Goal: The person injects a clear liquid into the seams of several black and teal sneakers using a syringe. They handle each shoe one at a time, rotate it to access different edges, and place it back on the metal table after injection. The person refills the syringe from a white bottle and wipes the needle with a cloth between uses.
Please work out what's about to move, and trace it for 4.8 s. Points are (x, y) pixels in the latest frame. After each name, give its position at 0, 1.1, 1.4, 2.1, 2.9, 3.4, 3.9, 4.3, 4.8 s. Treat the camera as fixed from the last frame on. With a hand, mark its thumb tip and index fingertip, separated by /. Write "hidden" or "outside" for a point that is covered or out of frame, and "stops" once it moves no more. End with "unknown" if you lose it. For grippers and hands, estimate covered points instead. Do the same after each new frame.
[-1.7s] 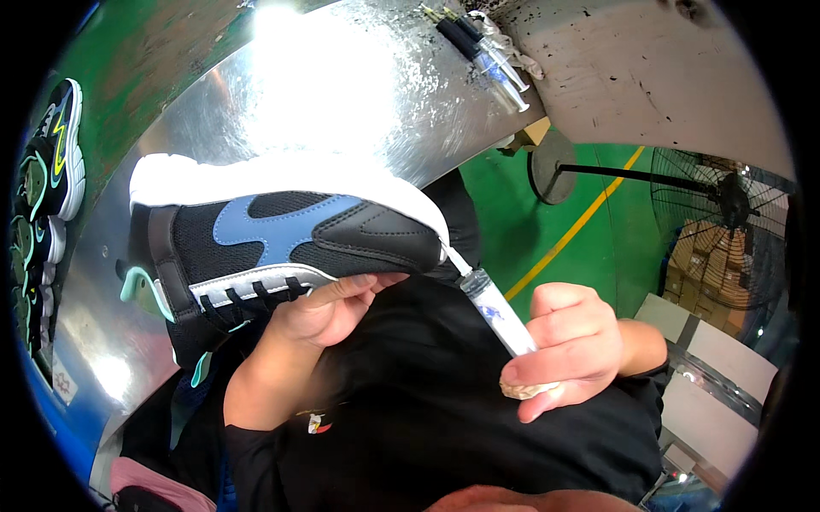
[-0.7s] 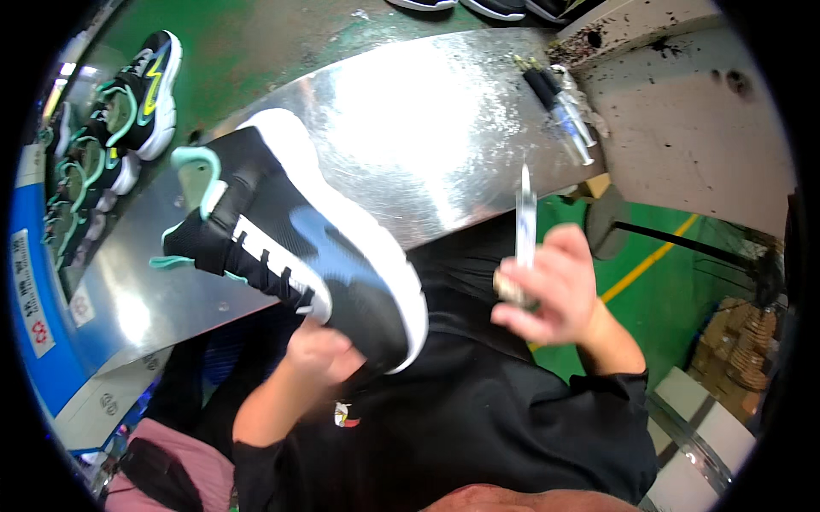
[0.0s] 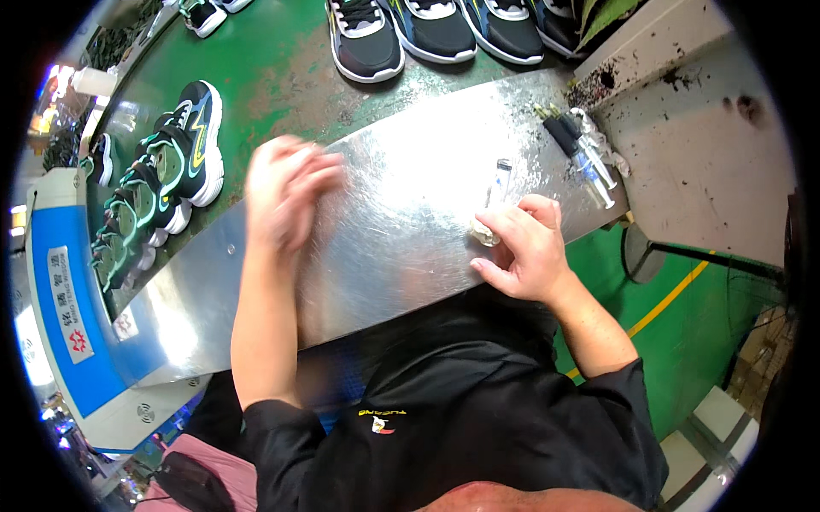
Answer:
black and teal sneaker: (190, 143) (273, 252) (264, 242) (304, 302) (297, 311) (287, 295) (291, 279) (298, 274) (301, 284)
clear syringe with taped grip: (496, 196) (524, 225) (522, 241) (321, 322) (246, 325) (328, 288) (366, 279) (400, 293) (446, 336)
syringe needle tip: hidden hidden hidden (248, 277) (209, 285) (270, 260) (308, 253) (344, 268) (394, 311)
left hand: (289, 154)/(294, 143) (216, 278)/(207, 235) (223, 166)/(229, 162) (245, 297)/(235, 206) (266, 324)/(234, 231) (227, 291)/(239, 202) (204, 267)/(238, 200) (204, 249)/(233, 199) (195, 228)/(214, 206)
right hand: (484, 262)/(481, 217) (508, 289)/(505, 234) (517, 294)/(510, 242) outside/(333, 414) outside/(261, 387) (476, 434)/(372, 335) (477, 371)/(402, 318) (488, 366)/(432, 329) (511, 397)/(471, 364)

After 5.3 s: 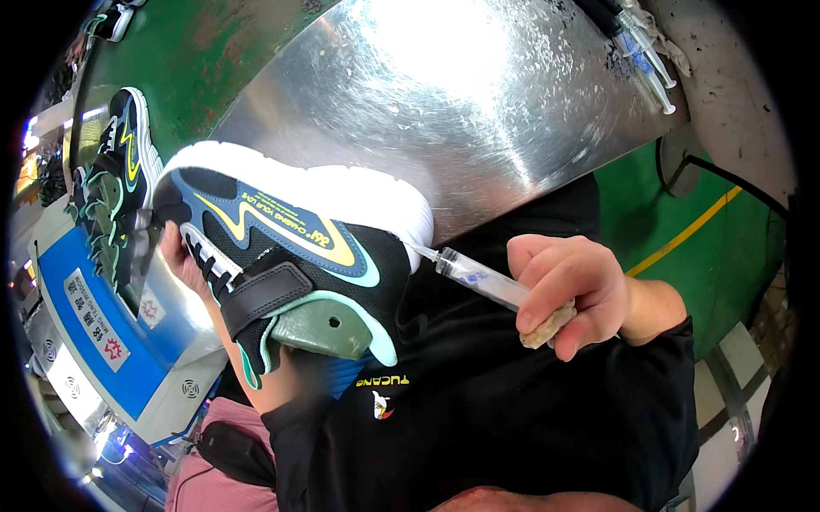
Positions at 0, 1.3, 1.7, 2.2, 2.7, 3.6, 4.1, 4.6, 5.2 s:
black and teal sneaker: (292, 250) (311, 273) (307, 273) (302, 281) (321, 291) (378, 242) (365, 218) (261, 284) outside
clear syringe with taped grip: (489, 284) (413, 292) (406, 315) (420, 350) (516, 412) (569, 379) (560, 354) (540, 260) (486, 289)
syringe needle tip: (423, 251) (362, 250) (356, 274) (368, 317) (468, 369) (570, 312) (559, 291) (529, 187) (437, 217)
left hand: (168, 228)/(197, 188) (344, 379)/(337, 337) (353, 380)/(352, 330) (362, 377)/(379, 318) (407, 367)/(445, 301) (471, 298)/(486, 245) (453, 285)/(503, 226) (297, 384)/(296, 308) (390, 210)/(459, 183)
right hand: (560, 371)/(524, 326) (454, 380)/(435, 347) (448, 402)/(429, 369) (464, 429)/(442, 397) (532, 497)/(522, 467) (539, 424)/(548, 421) (547, 391)/(549, 396) (525, 341)/(528, 318) (509, 388)/(497, 349)

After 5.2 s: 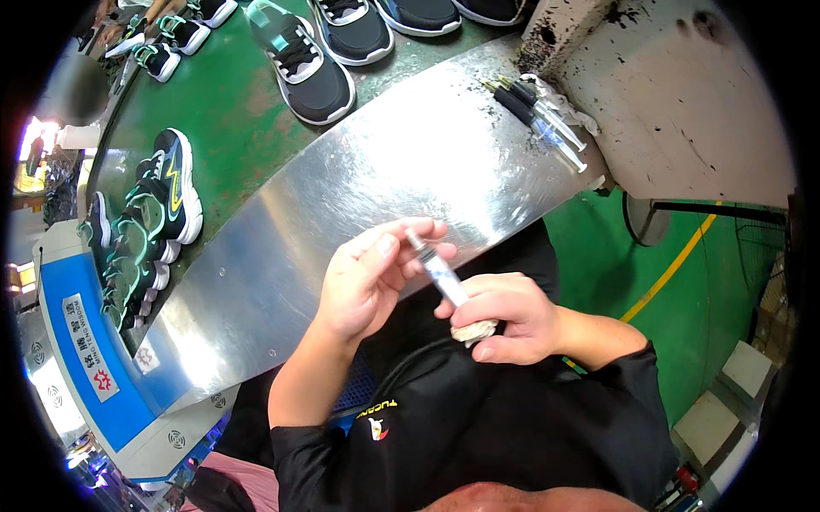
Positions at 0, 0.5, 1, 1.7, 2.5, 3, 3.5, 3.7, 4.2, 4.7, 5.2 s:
clear syringe with taped grip: (446, 282) (438, 302) (463, 162) (441, 163) (422, 169) (465, 177) (228, 352) (162, 358) (156, 393) (434, 289) (441, 273)
white plastic bottle: hidden hidden hidden hidden hidden (104, 243) (239, 289) (238, 305) (259, 295) (306, 302) (308, 286)
left hand: (389, 234)/(428, 224) (409, 259)/(431, 269) (361, 190)/(349, 166) unknown
right hand: (471, 355)/(457, 321) (458, 357)/(453, 343) (459, 225)/(464, 203) (469, 194)/(462, 150) (428, 204)/(427, 162) (476, 192)/(460, 176) (246, 365)/(200, 325) (202, 379)/(139, 350) (206, 401)/(155, 409) (451, 294)/(462, 278) (482, 282)/(470, 254)

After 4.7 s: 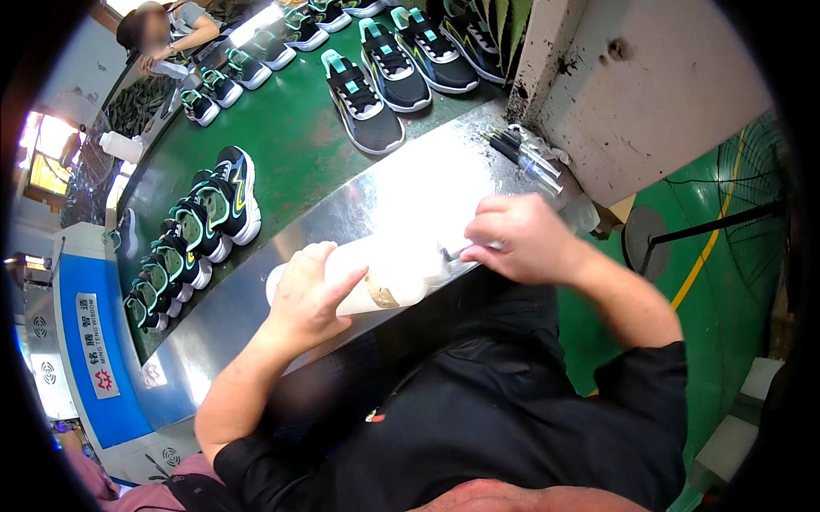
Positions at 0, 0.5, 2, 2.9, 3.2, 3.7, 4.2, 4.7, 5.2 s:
clear syringe with taped grip: (461, 250) (464, 260) (462, 290) (456, 297) (455, 297) (447, 298) (503, 260) (513, 240) (533, 252)
white plastic bottle: (359, 275) (359, 269) (377, 259) (368, 259) (370, 258) (365, 262) (351, 280) (315, 1) hidden
left hand: (340, 309)/(363, 261) (343, 297)/(385, 248) (353, 260)/(421, 253) (353, 252)/(442, 262) (354, 250)/(446, 264) (356, 259)/(444, 269) (348, 318)/(306, 267) unknown
right hand: (473, 255)/(480, 239) (495, 267)/(485, 246) (481, 297)/(496, 296) (477, 306)/(467, 293) (475, 305)/(463, 289) (470, 302)/(483, 315) (538, 272)/(534, 282) (523, 265)/(517, 277) (543, 278)/(537, 289)

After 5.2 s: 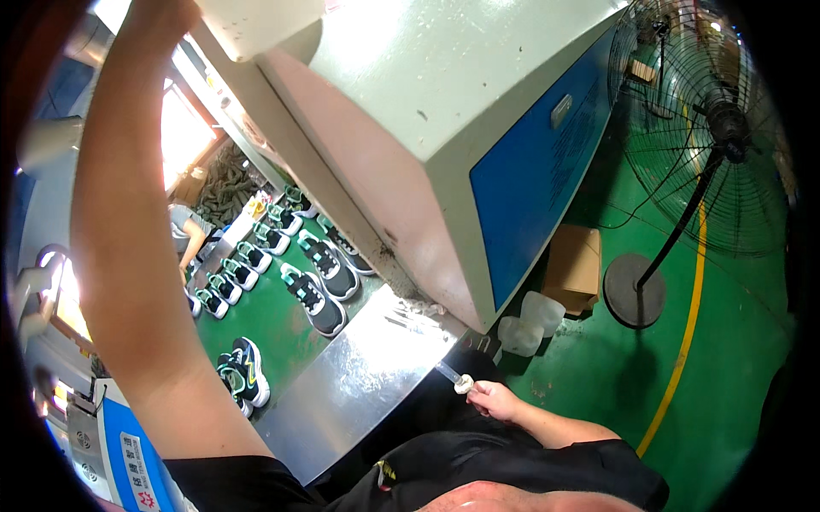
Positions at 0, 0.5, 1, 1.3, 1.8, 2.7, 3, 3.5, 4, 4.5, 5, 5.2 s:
clear syringe with taped grip: (454, 376) (446, 382) (362, 396) (328, 412) (327, 422) (365, 442) (370, 453) (358, 452) (349, 450) (358, 407) (307, 428) (312, 429)
stained white cloth: (423, 308) (423, 308) (423, 308) (409, 303) (404, 297) (365, 419) (370, 433) (394, 424) (414, 426) (395, 406) (415, 341) (423, 314)
right hand: (467, 393)/(468, 403) (458, 398)/(462, 404) (384, 412)/(389, 423) (428, 310)/(424, 307) (417, 300)/(414, 294) (367, 417)/(363, 412) (362, 425)/(359, 419) (396, 422)/(379, 423) (399, 410)/(384, 411) (371, 386)/(363, 376) (382, 341)/(374, 336) (358, 373)/(351, 369)

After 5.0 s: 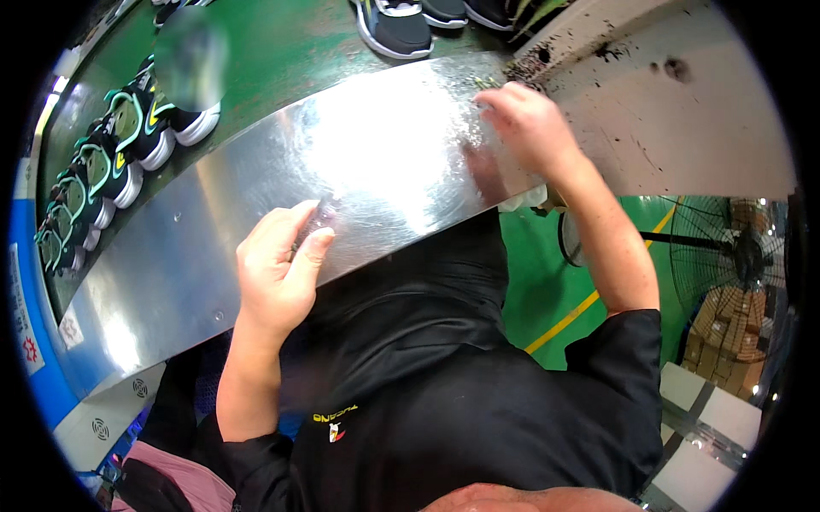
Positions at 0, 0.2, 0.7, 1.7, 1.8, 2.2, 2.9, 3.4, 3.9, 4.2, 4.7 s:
black and teal sneaker: (187, 90) (187, 90) (187, 90) (187, 90) (187, 90) (187, 90) (189, 76) (205, 130) (265, 174) (265, 175) (243, 231)
clear syringe with taped grip: (311, 228) (317, 229) (334, 238) (394, 231) (356, 189) (340, 125) (428, 55) (457, 56) (507, 44) (576, 32) (636, 23)
stained white cloth: (528, 143) (545, 119) (545, 119) (545, 119) (545, 119) (545, 119) (545, 119) (545, 119) (545, 119) hidden hidden
syringe needle tip: hidden (395, 137) (396, 195) (427, 220) (413, 194) (323, 35) outside outside outside outside outside
left hand: (328, 229)/(317, 207) (329, 238)/(319, 216) (350, 250)/(339, 226) (383, 242)/(379, 219) (360, 203)/(363, 192) (292, 88)/(369, 97) (194, 113)/(159, 104) (178, 175)/(153, 131) (199, 127)/(205, 129) (217, 102)/(216, 103) (177, 204)/(133, 139)
right hand: (488, 116)/(482, 101) (409, 140)/(403, 129) (403, 195)/(406, 187) (441, 228)/(438, 203) (438, 208)/(441, 146) (367, 267)/(329, 173) (402, 194)/(409, 99) (432, 180)/(448, 106) (493, 128)/(521, 112) (545, 93)/(601, 113) (588, 68)/(684, 104)

